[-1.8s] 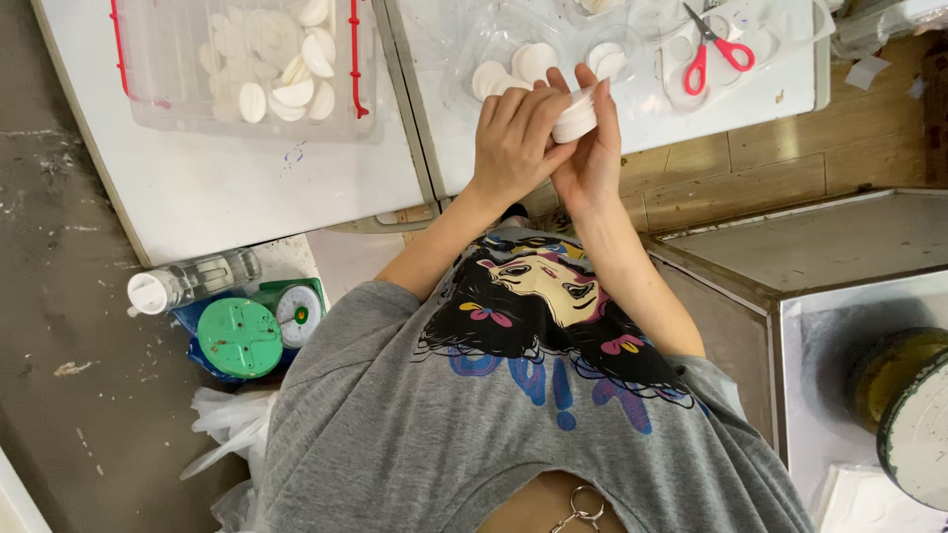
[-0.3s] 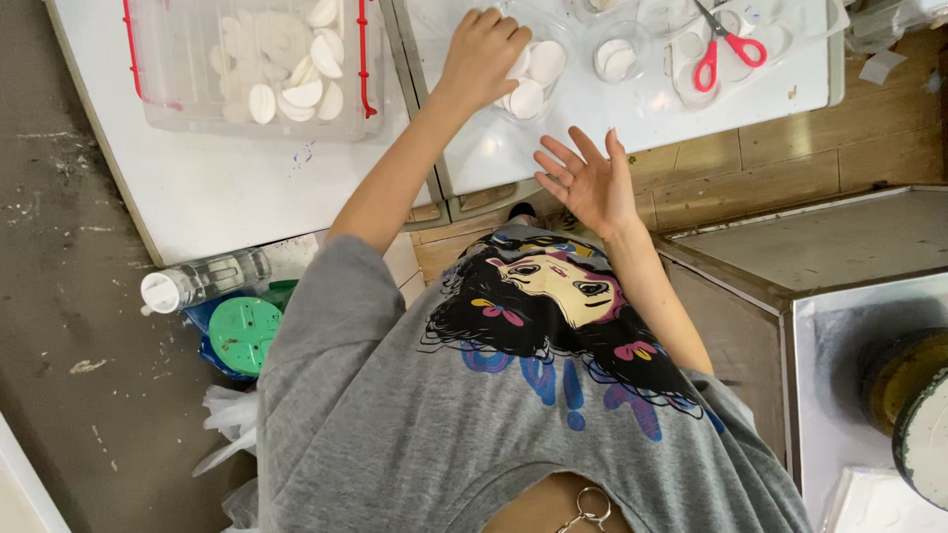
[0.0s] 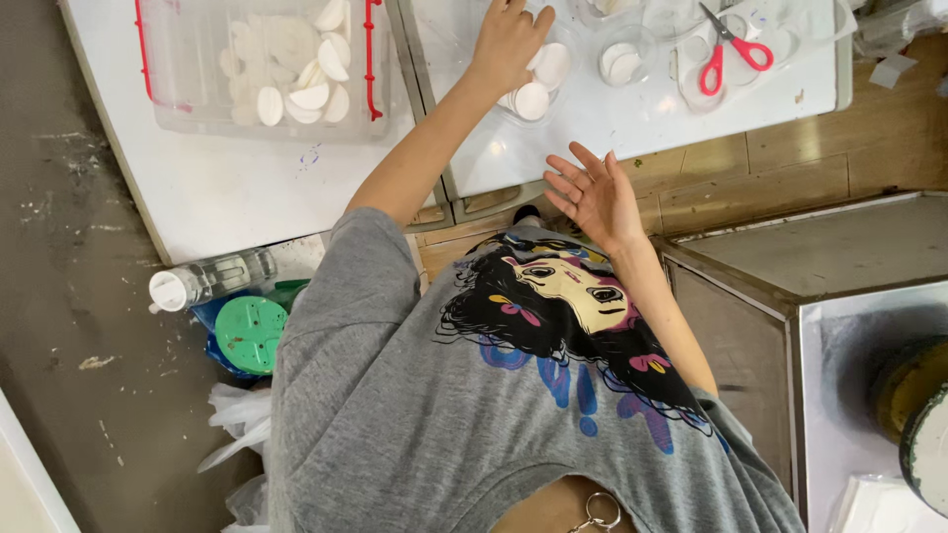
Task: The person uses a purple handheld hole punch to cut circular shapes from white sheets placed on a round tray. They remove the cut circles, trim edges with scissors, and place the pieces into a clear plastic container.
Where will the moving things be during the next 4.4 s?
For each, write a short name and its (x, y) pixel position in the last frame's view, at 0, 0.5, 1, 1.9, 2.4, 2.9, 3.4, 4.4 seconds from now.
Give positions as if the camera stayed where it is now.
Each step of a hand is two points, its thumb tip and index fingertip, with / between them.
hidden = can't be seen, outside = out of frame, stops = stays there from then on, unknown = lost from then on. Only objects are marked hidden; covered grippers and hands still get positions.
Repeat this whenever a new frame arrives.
stack of white paper circles: (533, 53) (525, 52) (517, 51) stops
left hand: (524, 65)/(539, 15) (526, 47)/(518, 26) (495, 70)/(513, 55) (514, 88)/(520, 66) (647, 139)/(652, 130) (843, 367)/(846, 359) (896, 521)/(912, 492) outside
right hand: (611, 152)/(570, 144) (606, 159)/(567, 155) (604, 167)/(569, 166) (600, 168)/(573, 165) (683, 197)/(675, 195) (850, 433)/(835, 422) (921, 522)/outside outside

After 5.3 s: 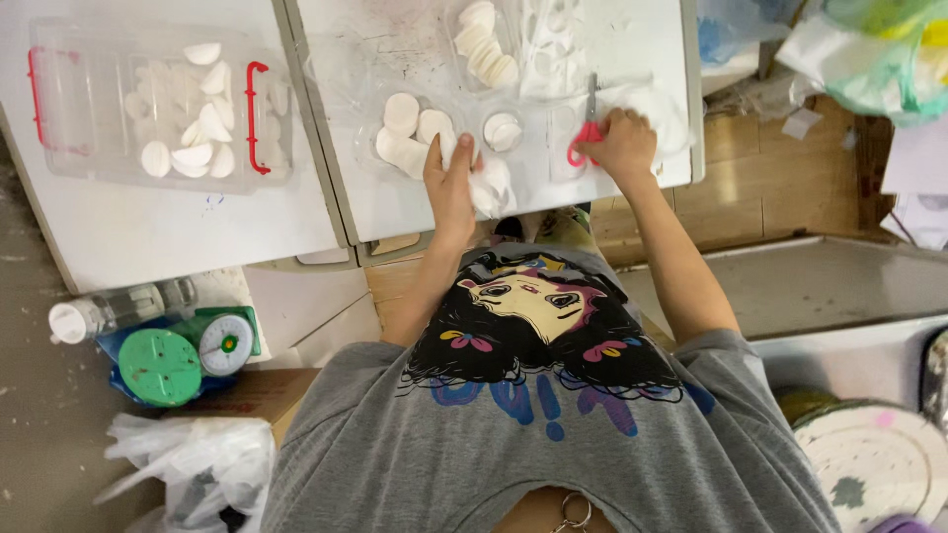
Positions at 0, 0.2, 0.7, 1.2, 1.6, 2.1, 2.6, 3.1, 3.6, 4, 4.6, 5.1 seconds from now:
pink-handled scissors: (588, 130) (594, 123) (701, 79) outside outside outside (661, 38) stops
punched white paper scrap: (489, 184) (516, 153) (619, 123) (605, 82) (618, 126) (626, 126) (622, 110) (628, 95) (656, 14) outside hidden hidden
pile of punched white paper scraps: (570, 81) (570, 81) (570, 81) (570, 81) (570, 81) (570, 81) (644, 85) (637, 89) (668, 6) outside hidden hidden
left hand: (467, 138)/(459, 130) (507, 122)/(490, 108) (636, 101)/(619, 54) (621, 102)/(628, 86) (611, 127)/(614, 122) (606, 137)/(614, 128) (609, 114)/(608, 104) (668, 21)/outside (726, 50)/(618, 0) outside outside outside
right hand: (578, 147)/(607, 129) (591, 134)/(609, 122) (705, 80)/(695, 81) outside outside outside (631, 64)/(632, 22) (658, 7)/(613, 17) outside outside outside outside

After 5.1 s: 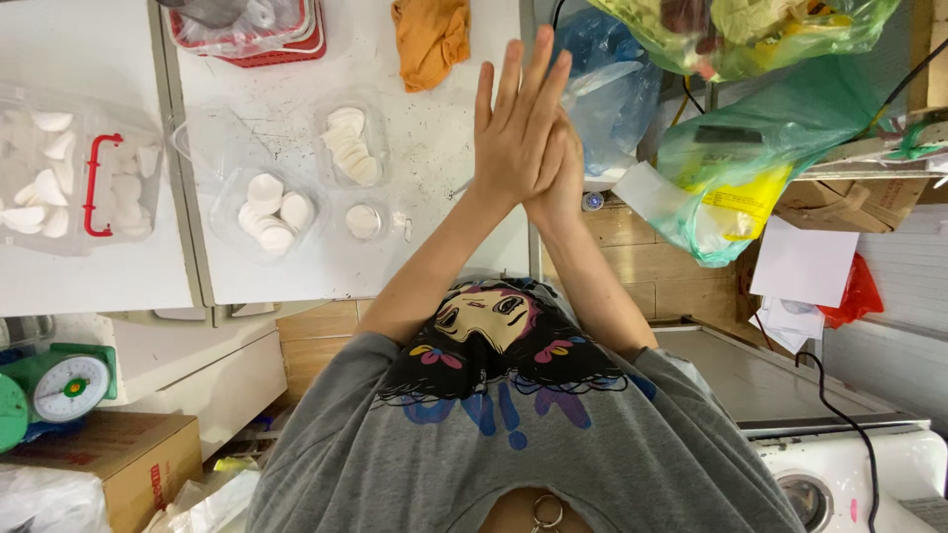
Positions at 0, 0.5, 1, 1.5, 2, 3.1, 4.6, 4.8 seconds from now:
left hand: (560, 118)/(564, 61) (536, 83)/(523, 34) (490, 154)/(473, 115) (485, 192)/(462, 153) (455, 232)/(434, 195) (444, 504)/(474, 489) outside outside
right hand: (569, 121)/(538, 95) (532, 98)/(519, 112) outside outside unknown

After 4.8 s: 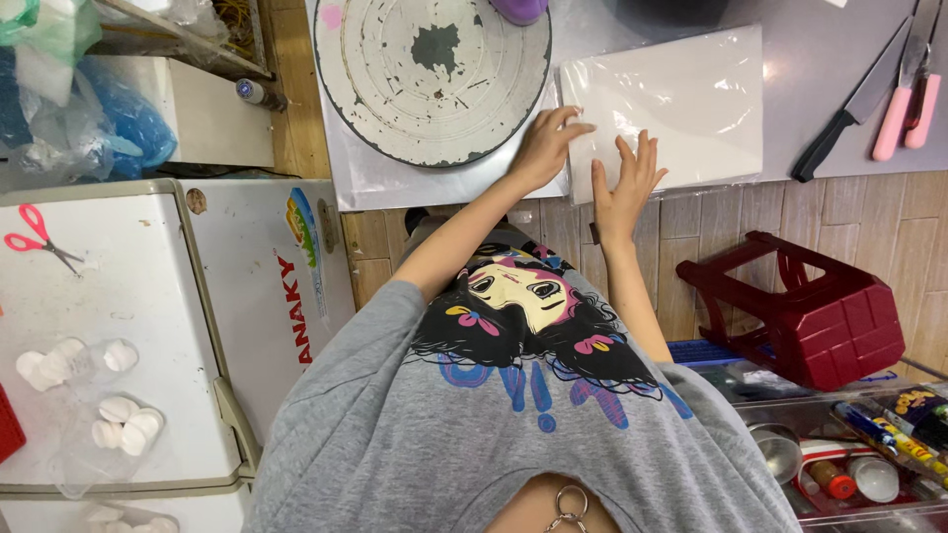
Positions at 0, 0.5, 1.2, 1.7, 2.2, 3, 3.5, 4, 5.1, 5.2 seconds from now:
plastic pack of white sheets: (665, 113) (662, 113) (660, 114) (661, 115) (660, 112) (660, 115) (645, 139) (639, 145) stops
thin stack of white sheets: hidden hidden hidden hidden (570, 140) (564, 143) (534, 185) (608, 236) (415, 18) (411, 27)
left hand: (570, 142)/(589, 131) (560, 143)/(567, 134) (562, 155)/(565, 155) (561, 165)/(568, 160) (567, 158)/(562, 159) (566, 159)/(572, 156) (526, 230)/(540, 223) (522, 216)/(535, 198) (301, 67)/(264, 28) (305, 68)/(279, 31)
right hand: (594, 163)/(618, 140) (581, 176)/(593, 154) (587, 184)/(595, 165) (589, 183)/(597, 164) (593, 188)/(599, 170) (588, 186)/(595, 168) (564, 249)/(578, 198) (597, 200)/(602, 186) (479, 17)/(484, 14) (466, 27)/(472, 19)

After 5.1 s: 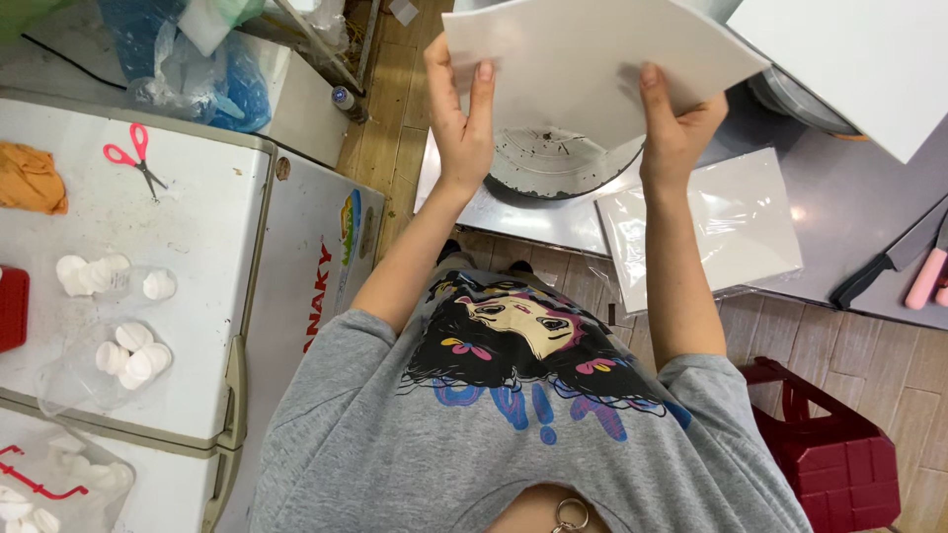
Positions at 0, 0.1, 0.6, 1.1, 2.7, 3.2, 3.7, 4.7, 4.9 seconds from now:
thin stack of white sheets: (592, 62) (583, 69) (587, 69) (602, 91) (650, 192) (589, 159) (565, 180) (574, 184) (576, 181)
purple hole punch: hidden hidden hidden hidden (556, 103) (547, 94) (538, 85) (550, 71) (550, 68)
left hand: (486, 73)/(469, 36) (486, 76)/(475, 43) (488, 92)/(488, 73) (509, 117)/(497, 86) (552, 74)/(546, 59) unknown
right hand: (645, 75)/(644, 76) (630, 80)/(630, 78) (614, 91)/(615, 90) (659, 115)/(660, 112) (672, 212)/(676, 206) (615, 177)/(618, 171) (591, 194)/(593, 191) (602, 192)/(601, 196) (607, 190)/(604, 191)

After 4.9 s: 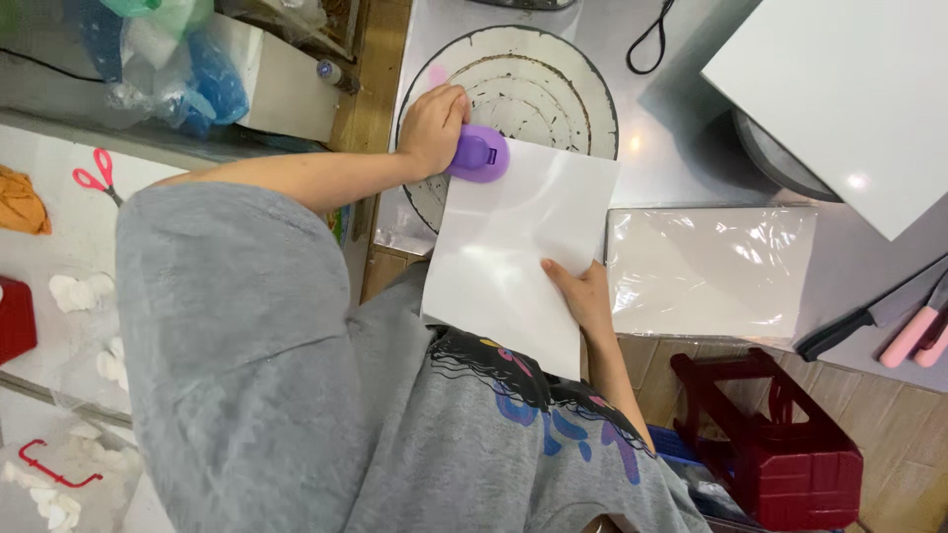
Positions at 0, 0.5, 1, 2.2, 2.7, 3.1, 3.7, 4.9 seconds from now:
thin stack of white sheets: (518, 249) (521, 230) (518, 192) (522, 190) (541, 179) (562, 158) (562, 155) (571, 142)
purple hole punch: (477, 152) (481, 137) (494, 121) (500, 122) stops
round worn turntable tray: (511, 118) (511, 108) (495, 121) (486, 121) stops
left hand: (464, 100)/(463, 121) (493, 95)/(484, 66) (530, 56)/(508, 13) (490, 53)/(501, 17) (529, 56)/(519, 0) (538, 47)/(524, 5) (535, 49)/(525, 13) (528, 60)/(525, 7)
right hand: (546, 265)/(549, 258) (543, 254)/(550, 244) (533, 221)/(544, 216) (540, 221)/(548, 218) (554, 212)/(566, 206) (568, 189)/(575, 185) (566, 194)/(573, 190) (581, 175)/(585, 173)

